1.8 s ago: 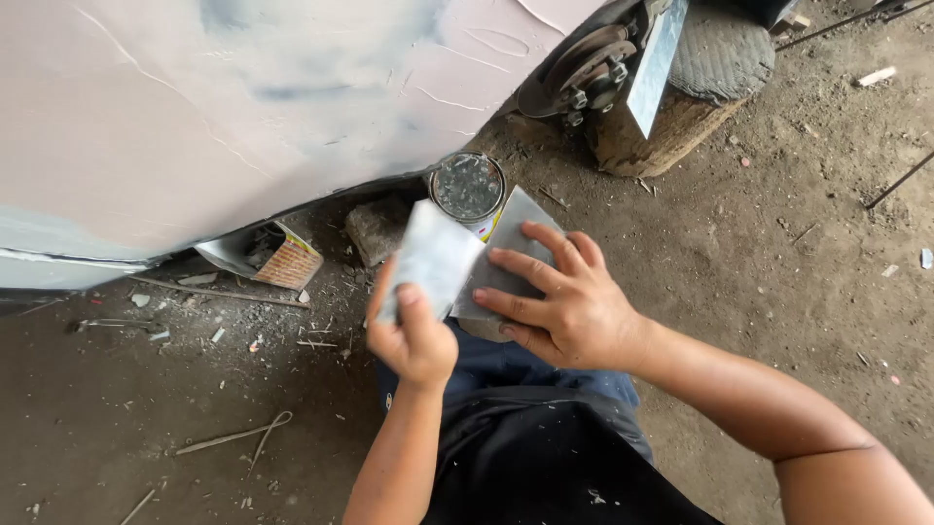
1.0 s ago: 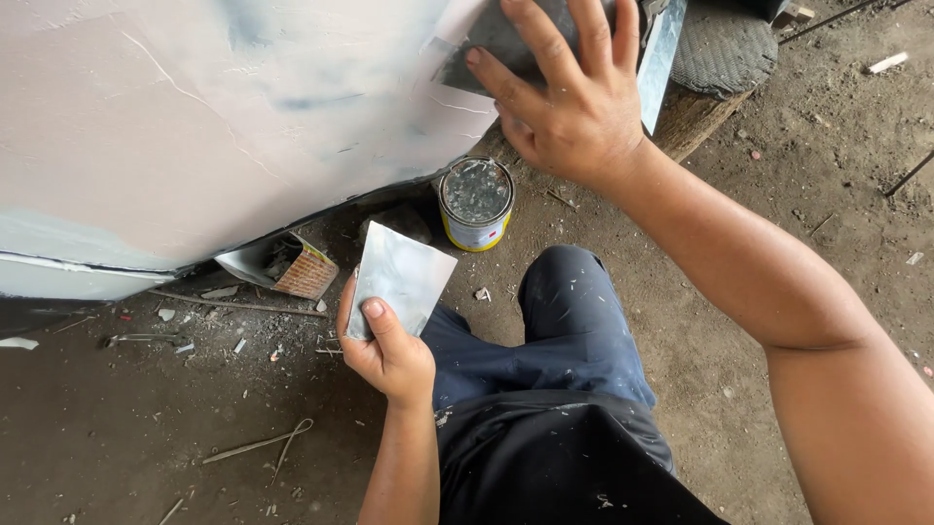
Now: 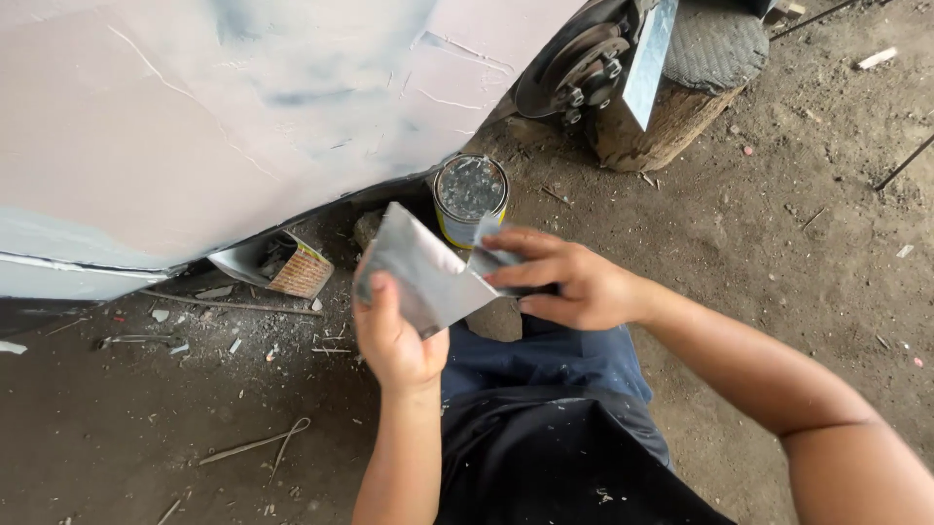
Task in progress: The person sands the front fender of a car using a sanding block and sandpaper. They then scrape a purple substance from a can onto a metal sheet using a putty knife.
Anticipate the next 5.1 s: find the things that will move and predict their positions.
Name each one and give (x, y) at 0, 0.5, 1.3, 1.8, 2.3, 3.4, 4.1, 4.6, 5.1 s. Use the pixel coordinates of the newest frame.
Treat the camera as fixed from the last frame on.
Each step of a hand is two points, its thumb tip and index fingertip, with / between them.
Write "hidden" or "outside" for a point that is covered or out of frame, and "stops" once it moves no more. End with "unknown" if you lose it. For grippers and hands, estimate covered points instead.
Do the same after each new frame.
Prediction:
small light metal putty spreader: (420, 273) (409, 269) (385, 280) (393, 275) (436, 256) (645, 127) (64, 355) outside outside
large dark metal putty spreader: (499, 255) (461, 144) (476, 58) (539, 74) (550, 145) (682, 238) (445, 210) (264, 81) (216, 64)
left hand: (378, 281)/(384, 243) (386, 290)/(373, 257) (363, 306)/(343, 274) (369, 302)/(354, 269) (403, 262)/(404, 239) (631, 156)/(631, 122) outside/(65, 301) unknown
right hand: (524, 315)/(486, 283) (462, 241)/(425, 200) (501, 114)/(448, 87) (536, 117)/(505, 107) (549, 218)/(528, 179) (761, 242)/(674, 217) (457, 254)/(469, 203) (206, 115)/(285, 78) (173, 119)/(257, 39)

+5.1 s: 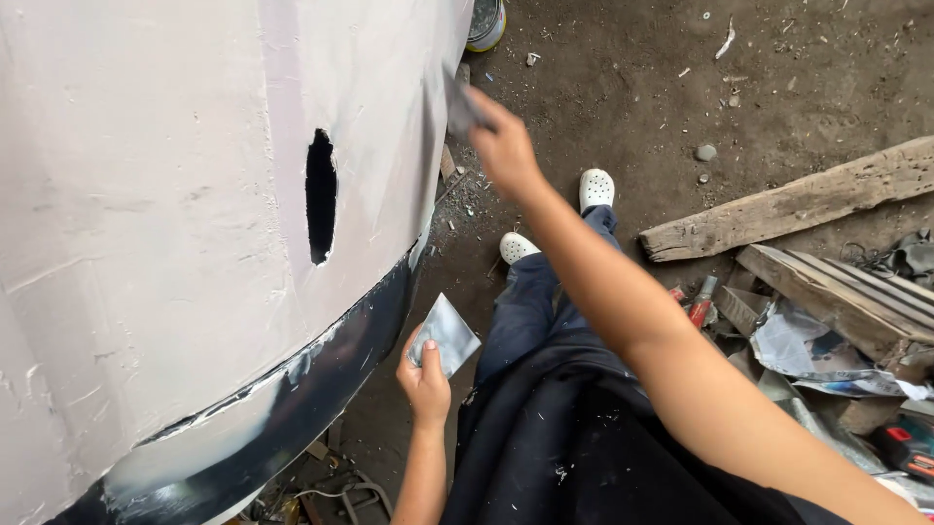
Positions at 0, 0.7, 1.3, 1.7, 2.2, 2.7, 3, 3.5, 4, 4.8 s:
small light metal putty spreader: (445, 334) (447, 340) (425, 328) (451, 325) (472, 249) (469, 257) (468, 277) (450, 311) (456, 319) (456, 323)
large dark metal putty spreader: (463, 105) (458, 68) (463, 306) (506, 286) (534, 200) (476, 74) (456, 64) (447, 216) (452, 86) (449, 80)
left hand: (428, 342)/(428, 322) (434, 346)/(435, 326) (406, 347)/(400, 321) (427, 346)/(423, 316) (454, 260)/(447, 233) (461, 262)/(456, 249) (462, 282)/(459, 269) (442, 314)/(438, 300) (449, 327)/(447, 313) (451, 328)/(446, 319)
right hand: (472, 131)/(461, 85) (461, 97)/(447, 46) (494, 323)/(459, 297) (540, 317)/(503, 298) (544, 220)/(529, 180) (485, 95)/(470, 58) (470, 90)/(456, 52) (476, 240)/(445, 204) (465, 120)/(451, 75) (456, 118)/(449, 78)

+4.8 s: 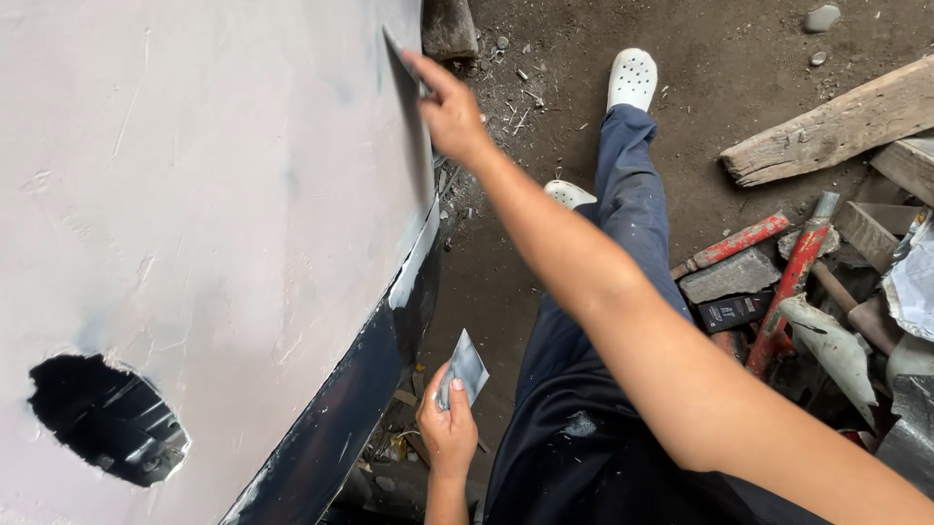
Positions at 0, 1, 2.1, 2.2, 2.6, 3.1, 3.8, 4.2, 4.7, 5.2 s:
small light metal putty spreader: (464, 369) (434, 332) outside outside outside (377, 505) (368, 506) outside outside (365, 500)
large dark metal putty spreader: (406, 64) (469, 290) (346, 243) (337, 243) (332, 402) (340, 364) (441, 449) (330, 299) (288, 386) (253, 342)
left hand: (456, 380)/(454, 363) (402, 344)/(407, 318) outside/(328, 516) outside/(334, 518) outside/(334, 512) outside/(354, 493) outside/(356, 488) outside outside/(327, 521) outside/(342, 493)
right hand: (428, 110)/(405, 61) (500, 327)/(469, 274) (373, 269)/(331, 218) (363, 273)/(317, 228) (392, 416)/(325, 399) (391, 381)/(330, 361) (505, 478)/(418, 483) (377, 339)/(304, 252) (351, 410)/(263, 371) (343, 390)/(267, 341)

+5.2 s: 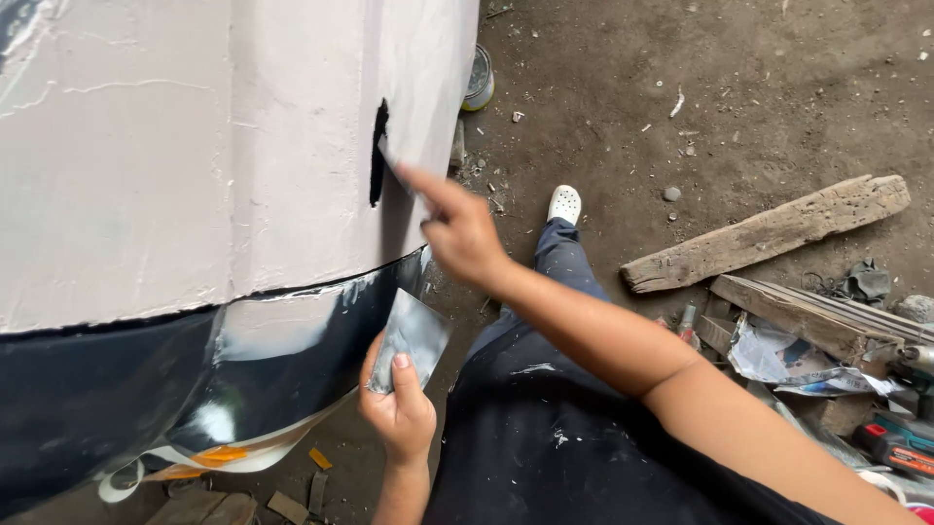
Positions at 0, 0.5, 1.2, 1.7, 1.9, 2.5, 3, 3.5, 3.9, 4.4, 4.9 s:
small light metal putty spreader: (413, 338) (438, 325) (370, 414) (383, 413) (404, 375) (438, 333) (504, 338) (563, 328) (557, 325) (543, 343) (573, 314)
large dark metal putty spreader: (400, 169) (501, 278) (421, 203) (406, 216) (439, 309) (473, 386) (544, 323) (597, 384) (616, 374) (633, 371) (646, 421)
left hand: (400, 359)/(393, 334) (420, 338)/(418, 313) (348, 447)/(345, 417) (356, 434)/(354, 409) (378, 399)/(377, 380) (418, 386)/(409, 304) (469, 355)/(511, 309) (541, 387)/(534, 306) (573, 357)/(549, 305) (563, 377)/(554, 343) (569, 320)/(598, 308)
right hand: (437, 225)/(407, 172) (535, 303)/(497, 284) (432, 233)/(406, 182) (426, 259)/(402, 209) (468, 332)/(418, 295) (500, 405)/(464, 374) (559, 369)/(522, 366) (615, 412)/(576, 373) (616, 398)/(582, 347) (653, 380)/(634, 315) (682, 456)/(653, 479)

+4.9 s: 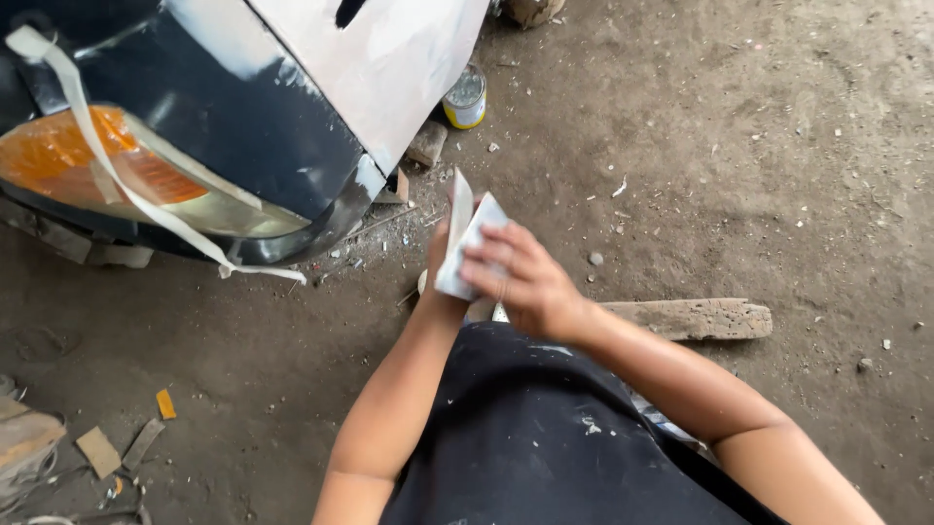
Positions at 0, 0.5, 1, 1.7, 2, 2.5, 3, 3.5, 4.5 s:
small light metal putty spreader: (460, 207) (490, 265) (535, 205) (480, 77) (405, 50) (362, 169) (366, 161) (394, 71) (351, 193)
large dark metal putty spreader: (474, 248) (540, 265) (592, 118) (509, 114) (480, 86) outside outside (465, 85) (410, 56)
left hand: (454, 206)/(481, 215) (496, 222)/(523, 237) (500, 193)/(522, 188) (473, 80)/(478, 65) (392, 54)/(388, 30) (346, 166)/(346, 161) (350, 155)/(352, 151) (371, 57)/(380, 59) (322, 181)/(328, 176)
right hand: (494, 298)/(463, 291) (545, 256)/(549, 206) (612, 136)/(610, 99) (525, 158)/(485, 117) (495, 111)/(471, 65) (416, 17)/outside (413, 14)/outside (484, 116)/(450, 66) (415, 78)/(410, 41)

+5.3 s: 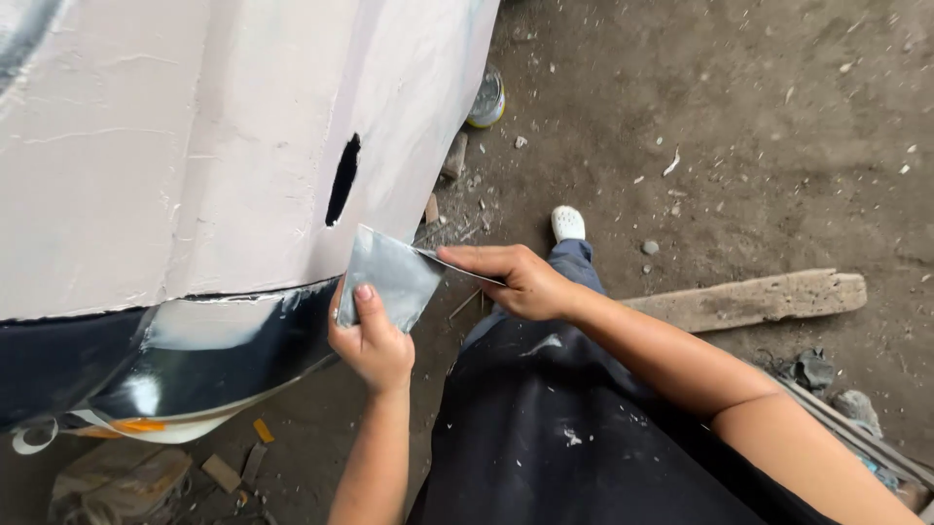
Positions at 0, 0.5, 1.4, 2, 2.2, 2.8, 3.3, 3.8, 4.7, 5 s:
small light metal putty spreader: (388, 279) (399, 265) (442, 219) (433, 225) (430, 226) (442, 227) (429, 247) (413, 271) (390, 279) (377, 258)
large dark metal putty spreader: (457, 267) (473, 282) outside outside outside outside outside (398, 82) (424, 206) (461, 183)
left hand: (365, 290)/(368, 270) (382, 273)/(377, 249) (428, 222)/(425, 207) (423, 229)/(419, 218) (422, 230)/(419, 220) (432, 227)/(429, 219) (422, 251)/(418, 241) (407, 275)/(405, 264) (370, 295)/(367, 272) (362, 271)/(354, 248)
right hand: (489, 284)/(443, 255) (507, 298)/(455, 284) (478, 14)/outside outside outside (462, 27)/outside outside (417, 115)/(386, 59) (481, 246)/(414, 232) (490, 199)/(457, 174)

